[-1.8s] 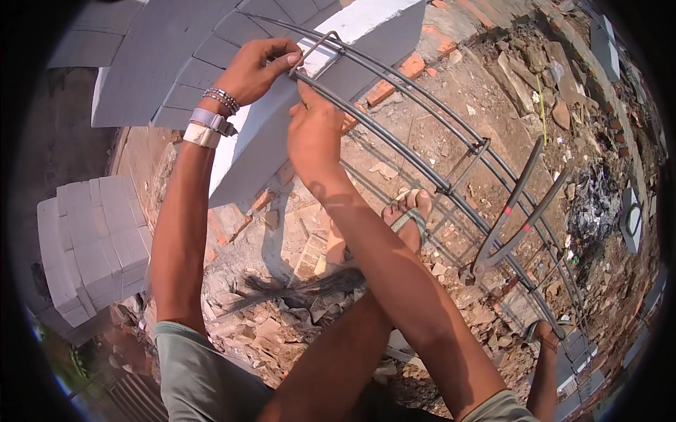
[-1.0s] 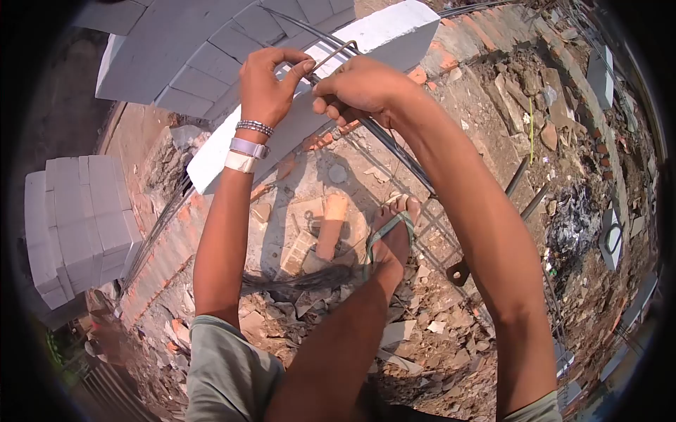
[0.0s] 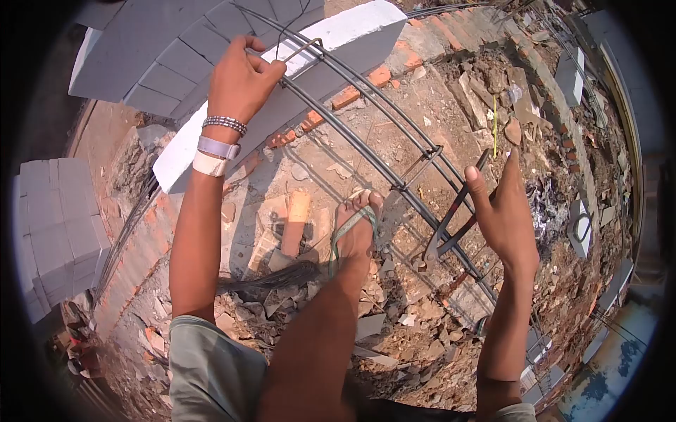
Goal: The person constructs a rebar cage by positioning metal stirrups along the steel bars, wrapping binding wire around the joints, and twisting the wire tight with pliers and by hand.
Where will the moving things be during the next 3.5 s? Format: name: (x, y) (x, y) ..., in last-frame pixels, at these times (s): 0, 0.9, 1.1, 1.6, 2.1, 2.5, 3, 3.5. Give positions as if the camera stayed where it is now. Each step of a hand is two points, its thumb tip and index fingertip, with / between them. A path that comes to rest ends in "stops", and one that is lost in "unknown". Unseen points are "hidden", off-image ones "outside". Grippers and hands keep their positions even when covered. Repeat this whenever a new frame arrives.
long steel pliers with red marks: (456, 214) (487, 198) (323, 26) outside (259, 18) (238, 30) (196, 39) (214, 29)
piece of thin binding wire: (281, 40) (272, 48) (273, 46) (267, 48) (268, 49) (269, 47) hidden hidden
left hand: (280, 65)/(259, 58) (268, 34)/(266, 38) (266, 33)/(266, 39) (259, 40)/(262, 37) (258, 43)/(262, 38) (257, 43)/(262, 38) (259, 15)/(266, 10) (278, 8)/(268, 23)
right hand: (468, 171)/(515, 154) (533, 159)/(556, 133) outside outside outside outside outside outside

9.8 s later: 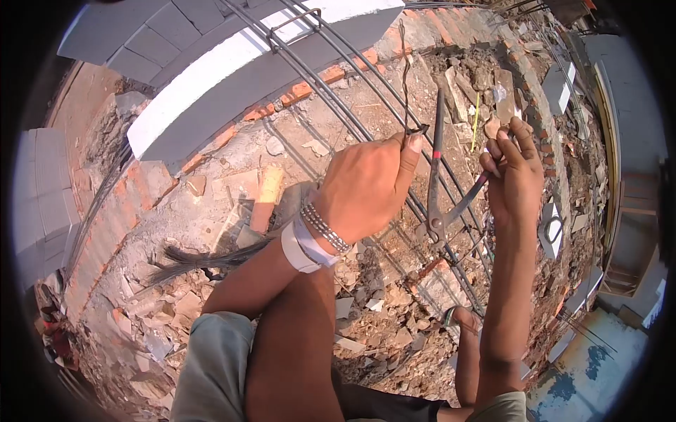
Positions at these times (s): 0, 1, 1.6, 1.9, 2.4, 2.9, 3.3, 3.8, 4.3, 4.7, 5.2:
piece of thin binding wire: (406, 90) (446, 181) (352, 86) (322, 41) (321, 25) (320, 14) (323, 7) (316, 4) (310, 10) (316, 7) (317, 8)
left hand: (422, 142)/(399, 167) (424, 203)/(375, 211) outside outside/(304, 3) (330, 4)/(312, 4) outside outside outside (285, 8)/(278, 3) outside outside
right hand: (497, 135)/(503, 120) (467, 170)/(462, 167) (367, 98)/(370, 117) (330, 62)/(338, 74) (322, 56)/(323, 58) (321, 52)/(320, 51) (314, 40)/(315, 44) (314, 31)/(307, 47) (316, 33)/(315, 40) stops

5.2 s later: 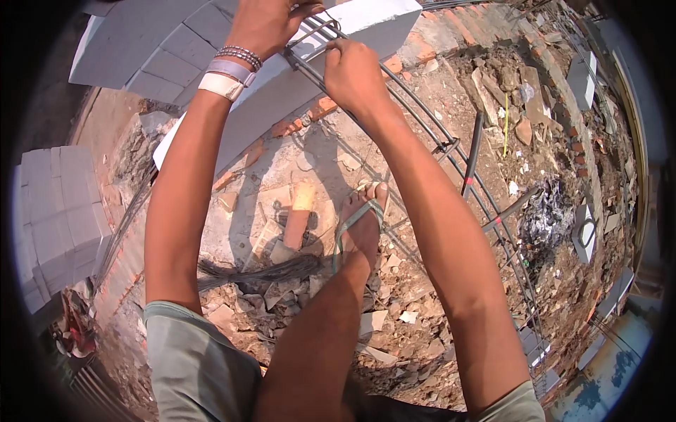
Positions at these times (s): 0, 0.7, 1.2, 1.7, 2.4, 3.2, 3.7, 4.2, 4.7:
left hand: (316, 8)/(315, 3) outside (318, 6)/(321, 6) (308, 20)/(326, 0) outside (332, 4)/outside (329, 5)/outside (338, 15)/(341, 9) (364, 8)/(361, 17)
right hand: (335, 50)/(335, 53) (333, 51)/(330, 57) (334, 52)/(332, 58) (336, 53)/(333, 57) (337, 57)/(334, 59) (320, 57)/(329, 63) (337, 19)/(331, 31) (354, 0)/outside (516, 171)/(553, 169)

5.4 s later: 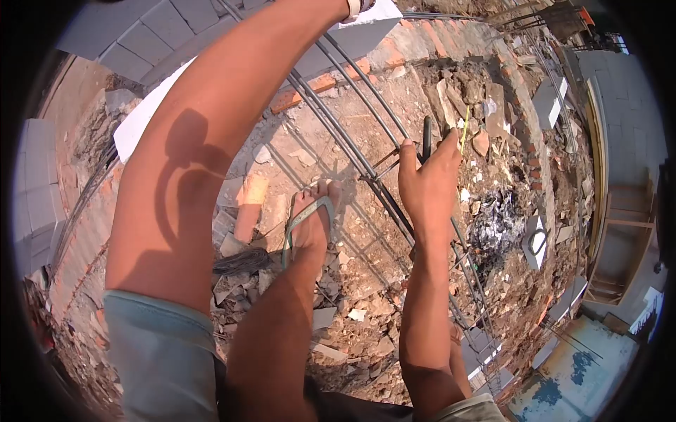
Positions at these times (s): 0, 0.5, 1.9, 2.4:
long steel pliers with red marks: (429, 156) (431, 163) (420, 7) outside
left hand: (348, 8)/(340, 19) outside/(331, 5) outside outside
right hand: (412, 145)/(456, 134) (413, 139)/(443, 139) outside outside

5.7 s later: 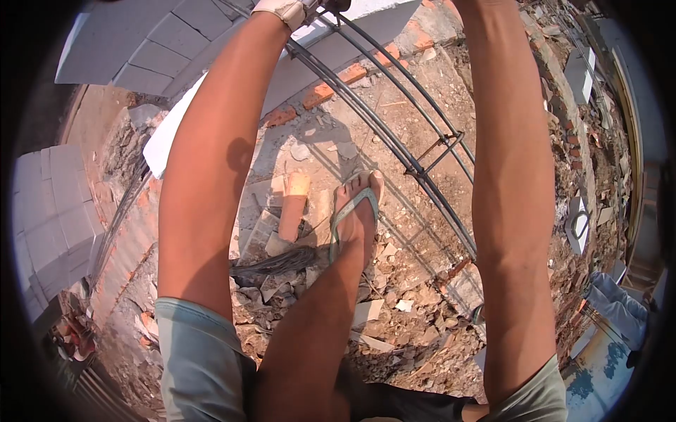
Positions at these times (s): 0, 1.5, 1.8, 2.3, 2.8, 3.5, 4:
long steel pliers with red marks: hidden outside outside outside outside (569, 408) outside
left hand: outside outside outside outside outside (272, 260)/(278, 243) (284, 296)/(309, 274)

